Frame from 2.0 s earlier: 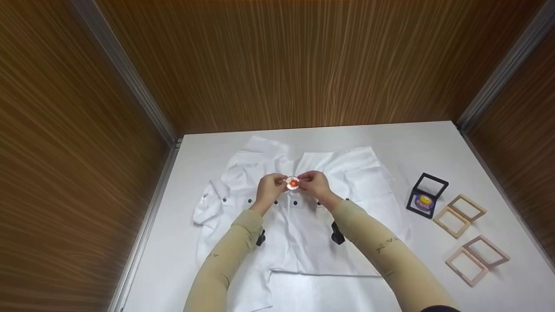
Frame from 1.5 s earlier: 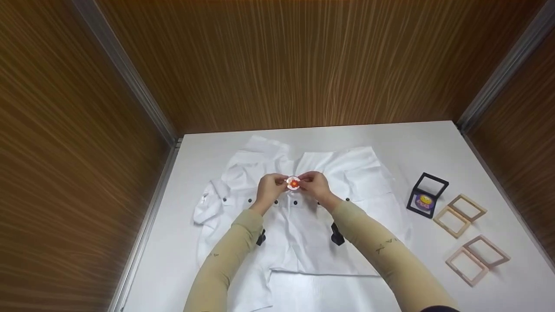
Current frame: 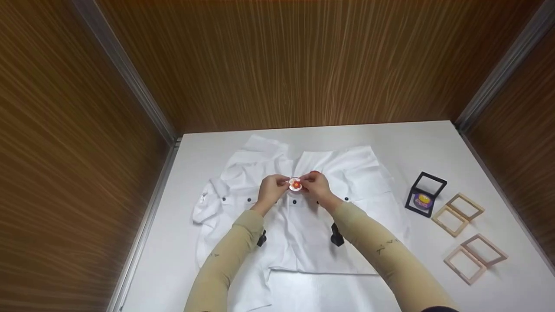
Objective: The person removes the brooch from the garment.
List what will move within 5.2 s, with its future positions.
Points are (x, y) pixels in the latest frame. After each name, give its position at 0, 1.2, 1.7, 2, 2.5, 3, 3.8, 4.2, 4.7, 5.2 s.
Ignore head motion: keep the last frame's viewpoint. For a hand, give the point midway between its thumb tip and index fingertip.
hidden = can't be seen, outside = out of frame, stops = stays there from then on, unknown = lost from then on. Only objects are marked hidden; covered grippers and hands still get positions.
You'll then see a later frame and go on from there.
round white brooch with a red flower: (296, 184) (309, 184) (318, 185) (322, 186) (329, 187) (338, 190) (349, 193) (352, 194) (354, 195) (358, 196)
left hand: (294, 180) (303, 180) (308, 181) (310, 181) (314, 183) (319, 185) (325, 188) (328, 189) (329, 189) (333, 190)
right hand: (306, 180) (319, 179) (327, 179) (331, 180) (338, 182) (346, 184) (357, 188) (360, 191) (364, 191) (368, 192)

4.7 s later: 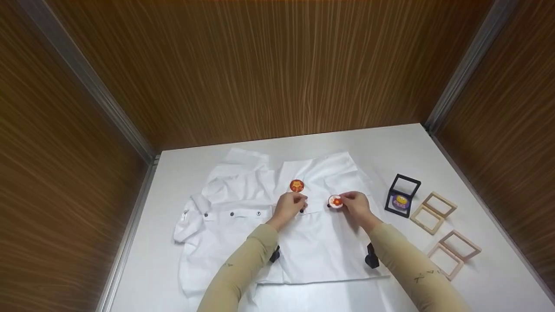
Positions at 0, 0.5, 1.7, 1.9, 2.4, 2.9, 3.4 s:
round white brooch with a red flower: (336, 201) (340, 202) (354, 204) (357, 204) (365, 208) (372, 209) (379, 211)
left hand: (311, 197) (315, 198) (323, 201) (325, 201) (329, 204) (331, 206) (336, 207)
right hand: (345, 197) (349, 197) (364, 199) (366, 200) (374, 204) (382, 205) (391, 207)

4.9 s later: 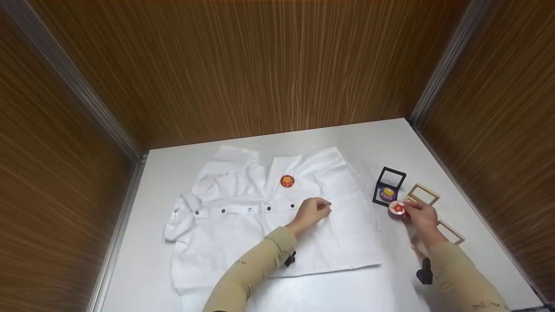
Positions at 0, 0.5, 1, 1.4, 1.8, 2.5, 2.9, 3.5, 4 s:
round white brooch with a red flower: (397, 208) (403, 208) (406, 209) (411, 209) (411, 210) (411, 208) (413, 207) (413, 206) hidden
left hand: (335, 205) (336, 205) (335, 205) (331, 204) (327, 202) (317, 201) (311, 198) (305, 196) (302, 194)
right hand: (407, 204) (416, 204) (420, 207) (425, 207) (425, 210) (424, 208) (424, 207) (422, 202) (408, 194)

